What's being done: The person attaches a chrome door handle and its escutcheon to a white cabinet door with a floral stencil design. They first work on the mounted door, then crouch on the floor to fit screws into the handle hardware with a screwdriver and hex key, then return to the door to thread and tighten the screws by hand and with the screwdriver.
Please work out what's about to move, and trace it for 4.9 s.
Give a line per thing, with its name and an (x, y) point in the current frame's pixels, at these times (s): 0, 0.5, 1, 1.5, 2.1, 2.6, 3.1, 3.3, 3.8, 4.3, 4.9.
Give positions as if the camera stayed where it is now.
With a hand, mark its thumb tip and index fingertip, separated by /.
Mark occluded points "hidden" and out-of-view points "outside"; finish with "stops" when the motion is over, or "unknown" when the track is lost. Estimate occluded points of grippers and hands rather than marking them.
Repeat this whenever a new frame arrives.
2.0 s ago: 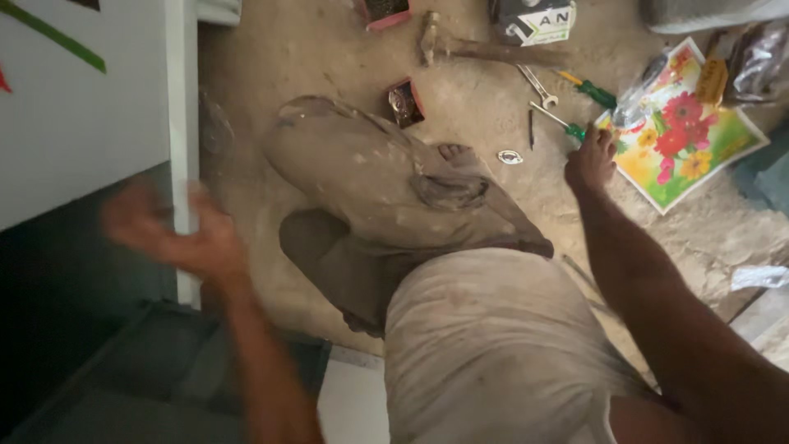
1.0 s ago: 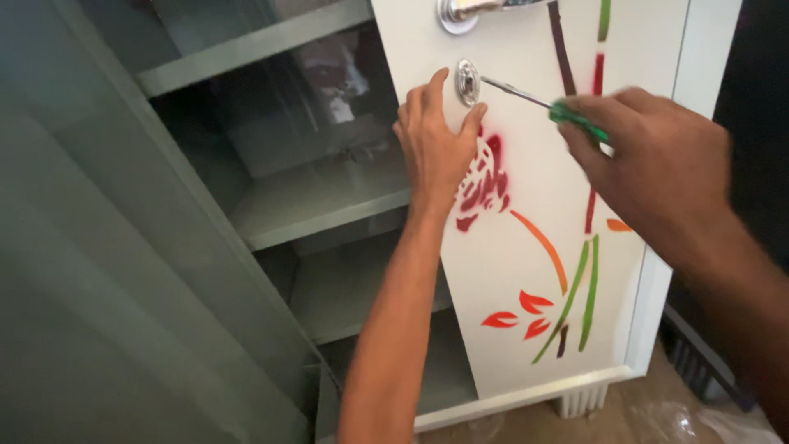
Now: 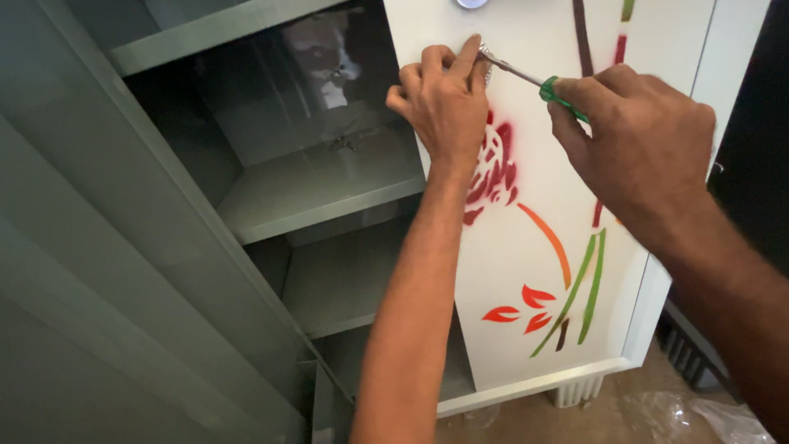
green-handled screwdriver: (542, 85) (536, 107) (512, 109) (483, 114) (515, 62) (541, 57) (517, 52) (527, 55) (549, 61) (544, 59) (583, 55)
oval chrome keyhole escutcheon: (485, 64) (477, 84) (482, 80) (445, 88) (474, 64) (478, 67) (480, 64) (479, 65) (472, 67) (483, 65) (512, 61)
left hand: (488, 65)/(479, 40) (478, 82)/(469, 62) (486, 84)/(477, 63) (460, 90)/(443, 70) (489, 66)/(467, 42) (492, 68)/(475, 48) (492, 62)/(474, 41) (492, 63)/(473, 40) (489, 63)/(467, 42) (496, 65)/(481, 41) (500, 52)/(419, 19)
right hand: (556, 107)/(571, 91) (552, 120)/(572, 101) (570, 152)/(564, 123) (511, 141)/(539, 141) (541, 103)/(565, 92) (587, 131)/(604, 98) (582, 109)/(608, 90) (552, 99)/(567, 91) (553, 110)/(546, 97) (548, 83)/(575, 70) (608, 91)/(618, 63)

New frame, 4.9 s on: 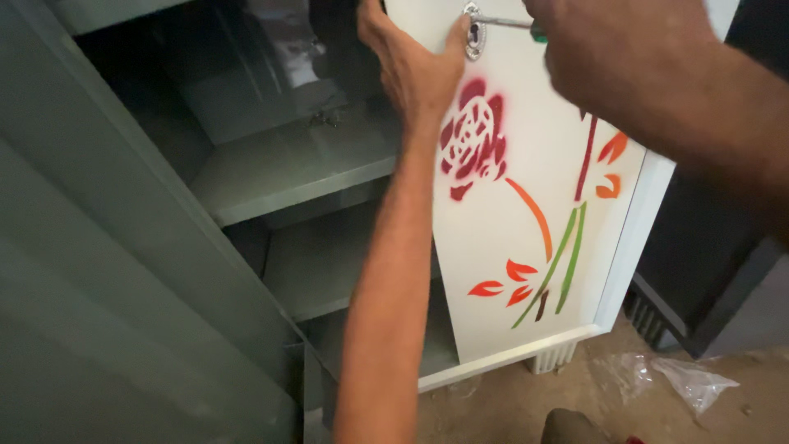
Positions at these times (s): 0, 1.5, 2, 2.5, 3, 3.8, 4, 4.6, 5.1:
green-handled screwdriver: (529, 26) (581, 362) outside outside hidden hidden hidden hidden hidden
oval chrome keyhole escutcheon: (473, 32) (472, 40) hidden hidden hidden hidden hidden (495, 68) (495, 68)
left hand: (462, 23)/outside (483, 60)/(477, 27) (460, 66)/(455, 40) unknown
right hand: (550, 61)/(560, 34) (591, 369)/(587, 363) outside outside (638, 432)/(639, 433) (616, 439)/(618, 440) (603, 376)/(595, 370) (540, 222)/(532, 215) (522, 121)/(518, 120)

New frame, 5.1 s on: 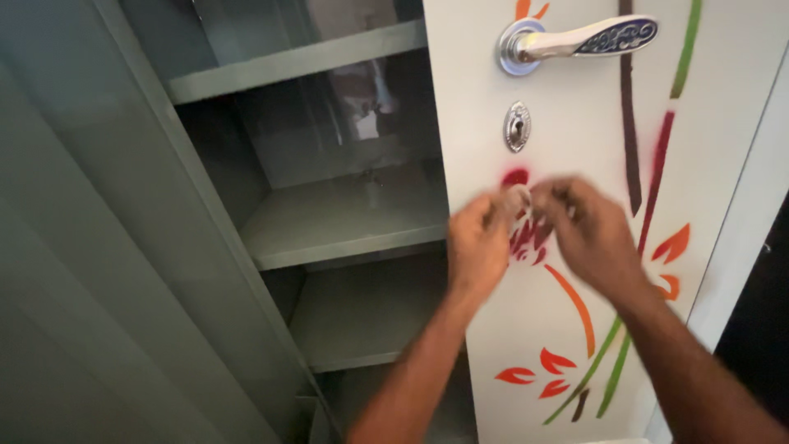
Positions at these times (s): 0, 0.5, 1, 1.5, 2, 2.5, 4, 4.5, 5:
oval chrome keyhole escutcheon: (518, 127) (513, 137) (517, 132) (519, 139) (532, 145) (536, 153) (548, 167) hidden hidden
left hand: (514, 197)/(518, 192) (476, 146)/(500, 112) (464, 140)/(495, 117) (482, 167)/(408, 124) (503, 182)/(429, 139) (516, 187)/(451, 153) (497, 184)/(506, 183) (500, 189)/(519, 182) (482, 379)/(477, 339)
right hand: (541, 199)/(537, 196) (512, 160)/(512, 157) (510, 165)/(500, 165) (503, 185)/(494, 182) (514, 195)/(515, 190) (524, 195)/(523, 193) (541, 210)/(529, 204) (534, 216)/(530, 209) outside

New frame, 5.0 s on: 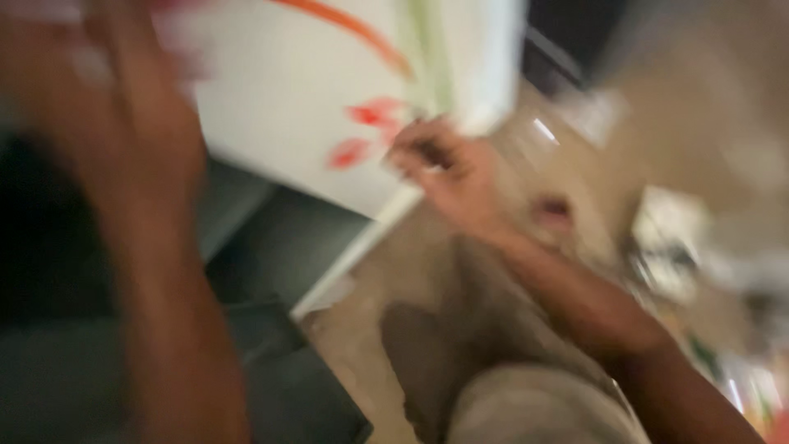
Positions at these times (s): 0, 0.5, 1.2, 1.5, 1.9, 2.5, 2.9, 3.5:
thin dark metal bit: hidden (638, 307) (531, 212) (392, 87) hidden outside hidden hidden
left hand: (214, 99)/(152, 47) (515, 247)/(517, 227) (451, 190)/(444, 176) (303, 10)/outside unknown
right hand: (401, 159)/(401, 146) (573, 309)/(575, 290) (596, 249)/(603, 255) (462, 26)/(457, 5) unknown

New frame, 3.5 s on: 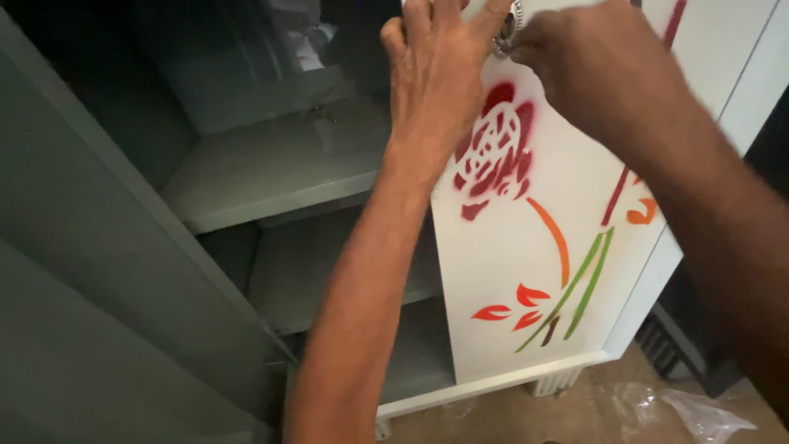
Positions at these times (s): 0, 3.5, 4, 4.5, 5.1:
oval chrome keyhole escutcheon: (508, 27) hidden hidden (548, 26) outside

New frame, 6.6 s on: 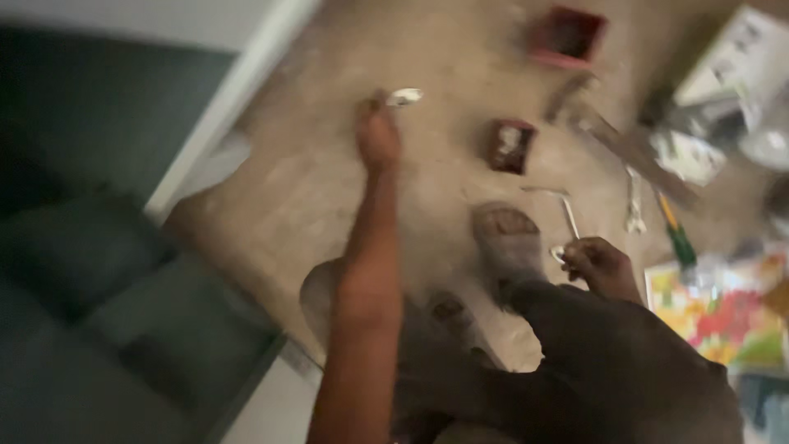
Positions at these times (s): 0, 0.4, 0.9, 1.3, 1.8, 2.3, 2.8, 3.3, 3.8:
oval chrome keyhole escutcheon: (404, 96) (420, 95) (450, 216) (468, 243) (486, 236) (461, 206) (442, 183) (442, 183) hidden
oval chrome keyhole escutcheon: (558, 254) (558, 254) (558, 254) (558, 254) (558, 254) (558, 254) (520, 202) (516, 197) (519, 172)
thin dark metal bit: (542, 190) (542, 190) (542, 190) (542, 190) (542, 190) (542, 190) (542, 190) (531, 146) (552, 194)
left hand: (384, 102)/(380, 88) (391, 94)/(388, 85) (421, 190)/(427, 179) (442, 230)/(446, 227) (470, 224)/(477, 219) (478, 209)/(495, 191) (491, 202)/(511, 199) (494, 201)/(510, 193) (495, 179)/(502, 165)
right hand: (576, 250)/(573, 247) (604, 284)/(597, 277) (645, 334)/(652, 324) (547, 244)/(548, 236) (546, 233)/(551, 229) (573, 251)/(576, 237) (561, 259)/(558, 244) (525, 149)/(524, 142) (534, 202)/(536, 196)

